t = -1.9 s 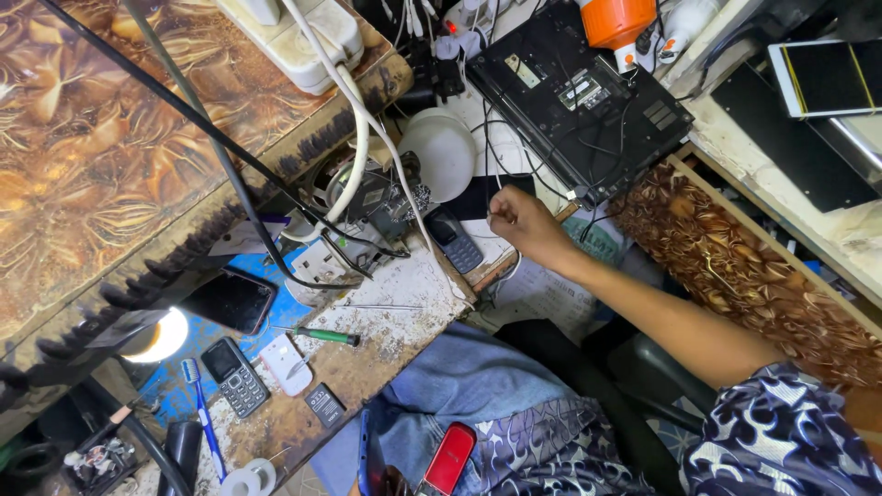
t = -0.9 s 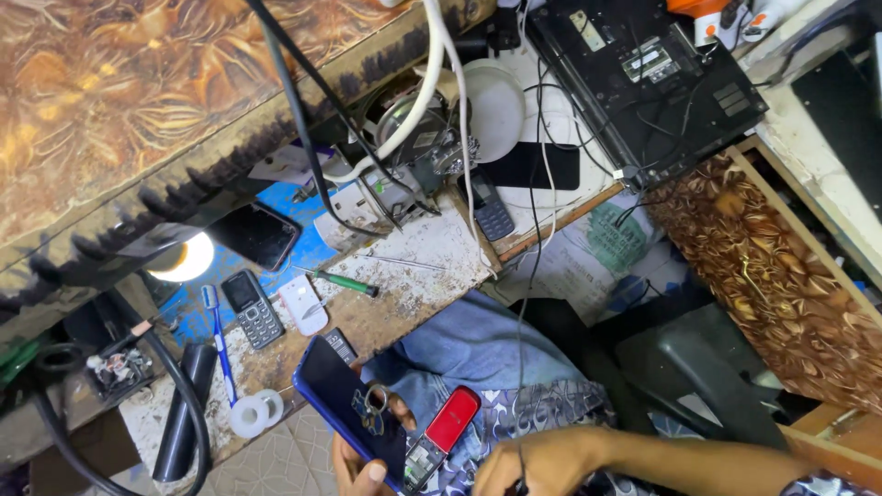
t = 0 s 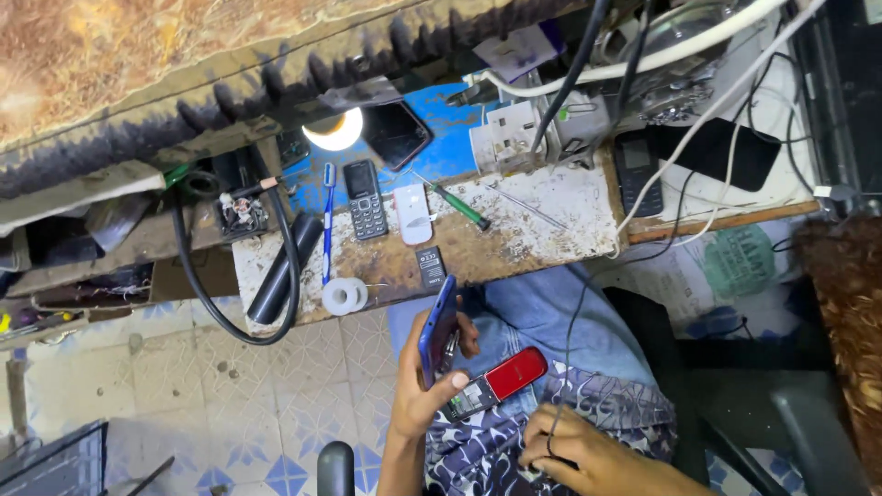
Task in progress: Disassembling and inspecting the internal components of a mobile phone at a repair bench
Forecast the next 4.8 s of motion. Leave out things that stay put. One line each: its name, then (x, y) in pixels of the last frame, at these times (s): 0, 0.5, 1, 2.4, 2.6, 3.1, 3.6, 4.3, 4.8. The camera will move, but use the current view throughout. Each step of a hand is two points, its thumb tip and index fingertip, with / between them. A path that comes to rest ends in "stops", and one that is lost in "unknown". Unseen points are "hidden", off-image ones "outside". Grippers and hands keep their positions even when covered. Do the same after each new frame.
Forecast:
blue smartphone: (438, 331) (473, 361) (487, 362) (516, 348) (515, 346) (519, 352) (544, 351) (724, 290) (711, 179)
black charging cable: (571, 324) (690, 287) (650, 269) (671, 267) (672, 267) (679, 270) (694, 281) (756, 242) (757, 296)
left hand: (464, 375)/(458, 306) (479, 379)/(476, 317) (488, 383)/(483, 317) (506, 376)/(487, 305) (507, 378)/(484, 303) (501, 376)/(494, 308) (517, 389)/(524, 307) (569, 352)/(554, 284) (558, 349)/(552, 302)
right hand: (529, 461)/(520, 458) (602, 373)/(575, 368) (545, 348)/(534, 336) (560, 331)/(563, 335) (561, 332)/(559, 331) (566, 341)/(569, 336) (594, 342)/(595, 327) (831, 314)/(795, 287) (765, 235)/(754, 241)

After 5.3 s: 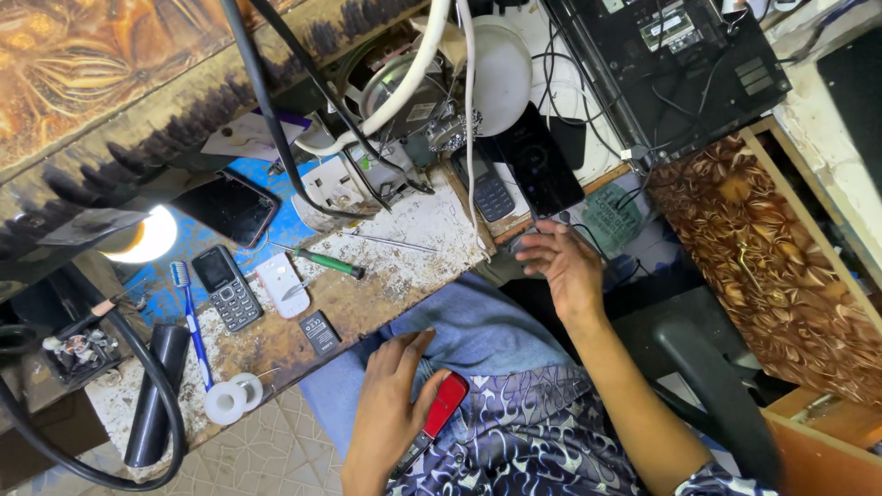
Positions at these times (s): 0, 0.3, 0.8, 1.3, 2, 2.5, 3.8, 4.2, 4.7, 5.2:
red flip phone: (440, 411) (440, 411) (445, 402) (378, 406) (288, 411) (271, 401) (227, 399) (217, 405) (238, 391) (251, 386)
black phone housing frame: hidden hidden hidden hidden (286, 453) (271, 441) (236, 437) (232, 437) (251, 423) (265, 418)
small metal blade: (291, 292) (291, 292) (291, 292) (291, 292) (282, 294) (272, 295) (322, 414) (319, 402) (323, 396) (345, 400)
left hand: (448, 375)/(433, 334) (444, 374)/(429, 334) (449, 425)/(416, 395) (374, 412)/(374, 412) (253, 434)/(276, 367) (234, 412)/(246, 362) (165, 411)/(220, 391) (160, 423)/(218, 394) (186, 398)/(232, 381) (182, 410)/(247, 364)
right hand: (560, 229)/(538, 228) (544, 228)/(527, 240) (508, 289)/(497, 322) (380, 330)/(381, 350) (280, 300)/(268, 292) (271, 306)/(258, 311) (319, 431)/(306, 424) (321, 427)/(305, 417) (320, 413)/(311, 410) (336, 400)/(323, 403)

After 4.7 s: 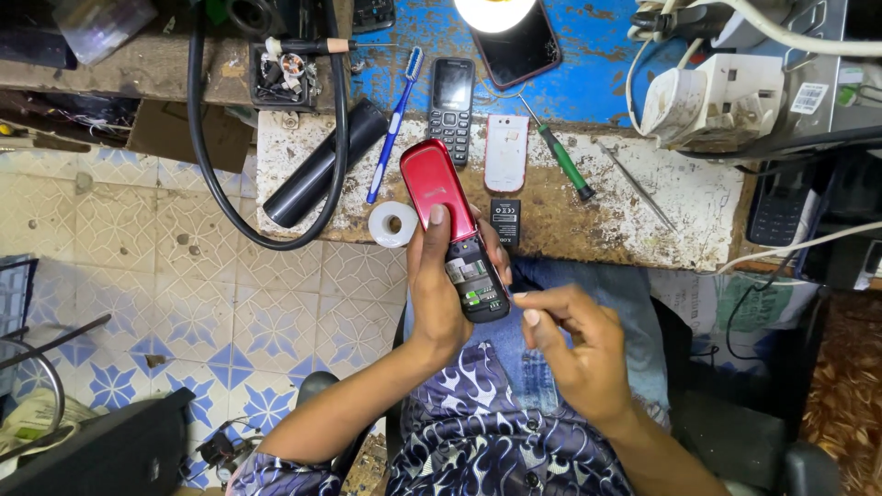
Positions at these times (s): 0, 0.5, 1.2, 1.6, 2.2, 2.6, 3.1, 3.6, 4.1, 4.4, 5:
red flip phone: (456, 234) (462, 236) (451, 244) (449, 249) (453, 252) (450, 251) (453, 250) (480, 254) (519, 282) (524, 284) (529, 279)
black phone housing frame: (477, 280) (480, 281) (478, 284) (480, 286) (484, 293) (482, 293) (484, 293) (490, 305) (511, 333) (516, 333) (523, 328)
small metal blade: (511, 293) (521, 309) (523, 306) (515, 329) (503, 338) (501, 336) (504, 333) (526, 325) (551, 316) (551, 311) (551, 302)
left hand: (438, 210)/(475, 224) (415, 217)/(488, 216) (429, 228)/(481, 243) (414, 231)/(480, 240) (412, 246)/(488, 251) (411, 251)/(487, 254) (417, 254)/(494, 258) (422, 252)/(542, 266) (464, 264)/(578, 296) (476, 271)/(579, 293) (485, 264)/(575, 290)
right hand: (530, 315)/(517, 304) (539, 311)/(521, 303) (541, 317)/(531, 308) (531, 347)/(527, 333) (517, 352)/(513, 342) (514, 349)/(511, 341) (516, 341)/(512, 331) (552, 346)/(549, 333) (573, 335)/(569, 319) (575, 330)/(566, 320) (573, 301)/(554, 283)

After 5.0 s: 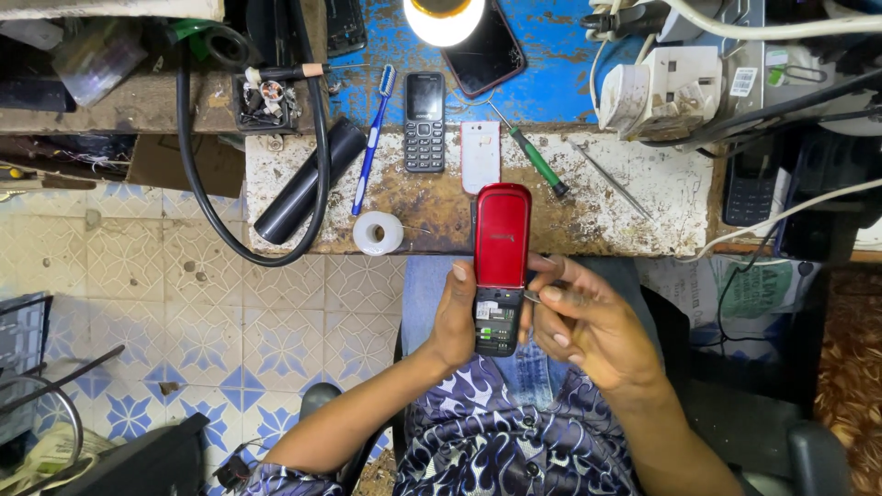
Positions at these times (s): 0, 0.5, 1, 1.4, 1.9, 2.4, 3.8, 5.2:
red flip phone: (500, 273) (465, 276) (556, 345) (579, 345) (559, 341) (560, 339) (516, 311) (513, 296)
black phone housing frame: (498, 321) (519, 287) (606, 323) (586, 343) (558, 347) (559, 344) (516, 282) (515, 279)
small metal blade: (531, 296) hidden hidden hidden (598, 340) (600, 339) (553, 303) (544, 300)
left hand: (455, 261)/(547, 281) (471, 300)/(499, 248) (549, 318)/(570, 255) (576, 360)/(584, 372) (554, 360)/(584, 339) (554, 359)/(585, 341) (488, 260)/(550, 292) (486, 257)/(548, 275)
right hand: (547, 292)/(528, 276) (584, 274)/(575, 268) (632, 279)/(632, 268) (621, 312)/(611, 302) (610, 360)/(615, 344) (610, 357)/(619, 342) (565, 312)/(560, 305) (555, 301)/(545, 288)

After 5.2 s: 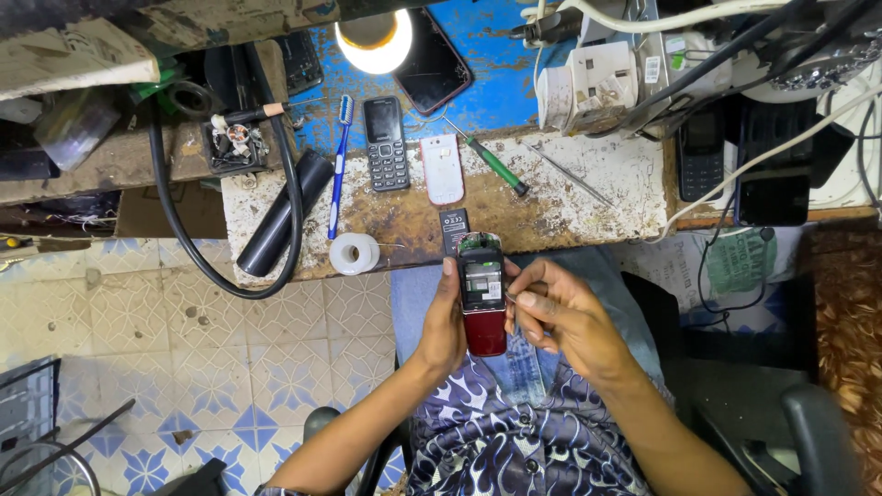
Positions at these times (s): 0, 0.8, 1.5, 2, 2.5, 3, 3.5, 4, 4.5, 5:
red flip phone: (482, 296) (476, 305) (466, 310) (467, 315) stops
black phone housing frame: (482, 280) (499, 262) (516, 222) (504, 216) (504, 215) (505, 216) (505, 217) stops
left hand: (450, 262)/(515, 272) (456, 261)/(506, 282) (426, 271)/(506, 272) (425, 280)/(510, 278) (426, 283)/(511, 280) (427, 283)/(510, 282) (426, 286)/(514, 285) stops
right hand: (521, 296)/(511, 285) (518, 256)/(511, 246) (537, 234)/(526, 223) (527, 234)/(512, 222) (525, 236)/(505, 224) (527, 239)/(503, 222) (527, 240)/(502, 223) (522, 239)/(501, 226) stops

